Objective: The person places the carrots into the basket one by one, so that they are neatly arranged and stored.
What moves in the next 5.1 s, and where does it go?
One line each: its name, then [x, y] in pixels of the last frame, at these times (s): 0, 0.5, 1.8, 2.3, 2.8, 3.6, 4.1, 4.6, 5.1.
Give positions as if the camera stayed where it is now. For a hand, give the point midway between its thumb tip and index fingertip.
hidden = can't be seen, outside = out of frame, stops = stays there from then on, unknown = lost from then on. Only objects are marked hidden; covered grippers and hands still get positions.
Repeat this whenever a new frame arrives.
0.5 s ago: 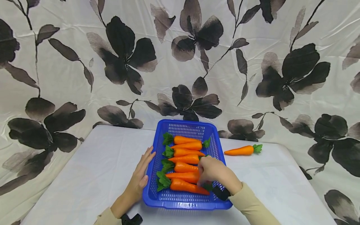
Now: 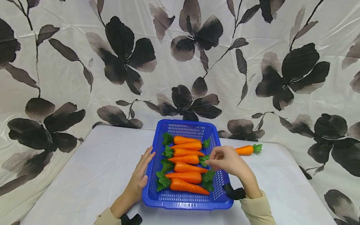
orange carrot with green leaves: [244, 151] [244, 151] [240, 151] [241, 150] [243, 142] [231, 134] [213, 142] [196, 158] [186, 177]
right hand: [203, 162] [232, 142] [241, 152] [240, 152] [241, 143] [231, 136] [215, 142] [201, 155] [189, 173]

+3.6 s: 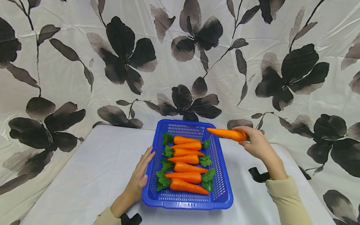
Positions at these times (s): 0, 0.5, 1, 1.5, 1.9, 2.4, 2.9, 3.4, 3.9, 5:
orange carrot with green leaves: [231, 134] [213, 142] [195, 157] [186, 177] [184, 187] [186, 193] [189, 195] stops
right hand: [231, 136] [214, 142] [201, 155] [189, 173] [187, 182] [189, 189] [197, 193] [192, 190] [193, 188] [196, 187]

